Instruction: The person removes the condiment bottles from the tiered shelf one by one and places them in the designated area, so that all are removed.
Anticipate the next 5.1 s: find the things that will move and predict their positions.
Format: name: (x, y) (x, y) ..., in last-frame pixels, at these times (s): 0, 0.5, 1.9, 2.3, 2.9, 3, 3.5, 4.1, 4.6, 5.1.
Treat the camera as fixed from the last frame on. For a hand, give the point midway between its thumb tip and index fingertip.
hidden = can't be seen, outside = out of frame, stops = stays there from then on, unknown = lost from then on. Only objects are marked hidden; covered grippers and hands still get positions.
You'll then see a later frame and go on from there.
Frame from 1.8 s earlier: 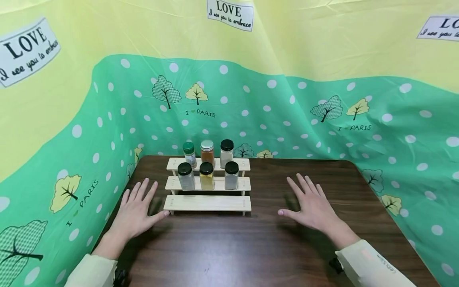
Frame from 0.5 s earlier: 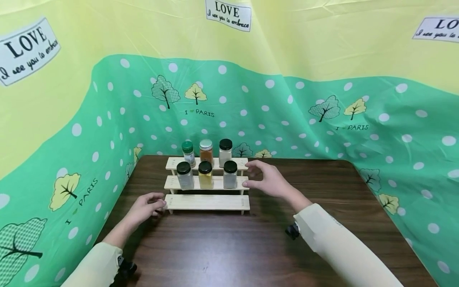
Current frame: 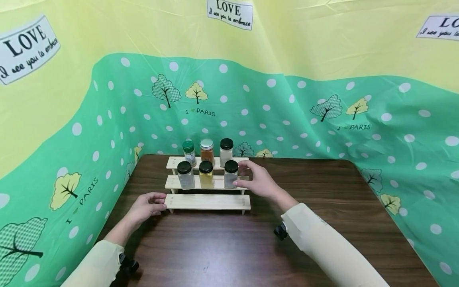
black-lidded jar of gray spice: (231, 175) (231, 175) (257, 183) (262, 191) (263, 199) (263, 199) (263, 200) (258, 199) stops
right hand: (242, 174) (239, 174) (267, 182) (272, 190) (273, 198) (274, 198) (273, 198) (274, 185) (241, 175) (218, 173)

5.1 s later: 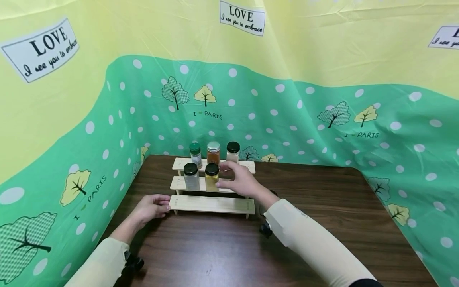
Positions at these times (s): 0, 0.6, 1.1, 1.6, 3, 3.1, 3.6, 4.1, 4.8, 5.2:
black-lidded jar of yellow spice: (212, 177) (212, 177) (212, 177) (219, 178) (290, 191) (289, 193) (288, 202) (290, 204) stops
right hand: (223, 176) (220, 176) (221, 177) (228, 177) (300, 188) (300, 191) (298, 200) (299, 203) (301, 199) (289, 179)

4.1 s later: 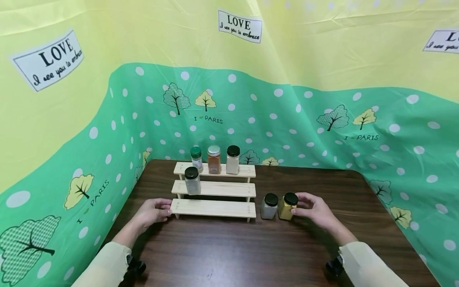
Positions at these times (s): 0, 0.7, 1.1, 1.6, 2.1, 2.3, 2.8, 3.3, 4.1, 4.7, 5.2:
black-lidded jar of light gray spice: (192, 180) (192, 180) (192, 180) (192, 180) (192, 180) (192, 180) (192, 180) (192, 180) (195, 181) (236, 176) (283, 172)
right hand: (300, 205) (301, 202) (289, 182) (241, 179) (215, 178) (209, 178) (201, 180) (201, 179) (204, 180) (246, 175) (295, 171)

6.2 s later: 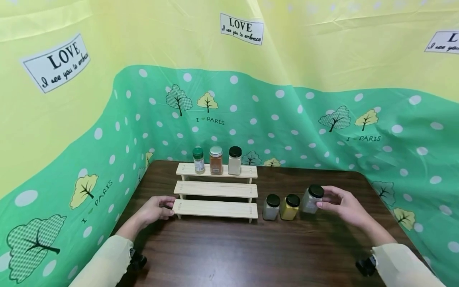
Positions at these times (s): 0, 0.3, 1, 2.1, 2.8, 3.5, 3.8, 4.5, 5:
black-lidded jar of off-white powder: (235, 160) (235, 160) (235, 160) (235, 160) (235, 160) (234, 160) (234, 160) (235, 161) (242, 165)
right hand: (328, 196) (325, 202) (322, 208) (289, 173) (251, 161) (245, 159) (244, 159) (245, 160) (254, 163)

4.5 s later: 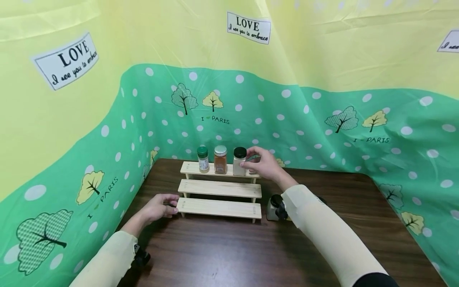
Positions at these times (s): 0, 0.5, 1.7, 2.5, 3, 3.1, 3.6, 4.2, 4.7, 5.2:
black-lidded jar of off-white powder: (240, 161) (247, 165) (279, 214) (276, 227) stops
right hand: (250, 160) (259, 163) (293, 213) (289, 228) (291, 229) (291, 229) (291, 228) (285, 205) (250, 173) (232, 158)

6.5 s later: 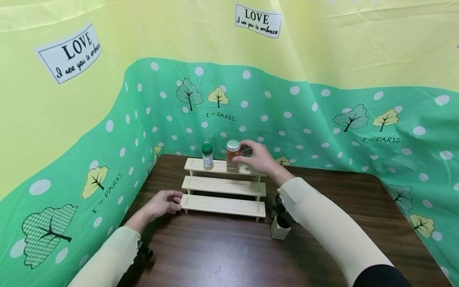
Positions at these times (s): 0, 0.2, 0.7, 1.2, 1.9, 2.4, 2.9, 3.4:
silver-lidded jar of orange spice: (232, 155) (242, 158) (277, 172) (307, 199) (304, 222) (302, 226) stops
right hand: (241, 153) (250, 156) (287, 171) (320, 195) (315, 222) (313, 226) (314, 228) (317, 218)

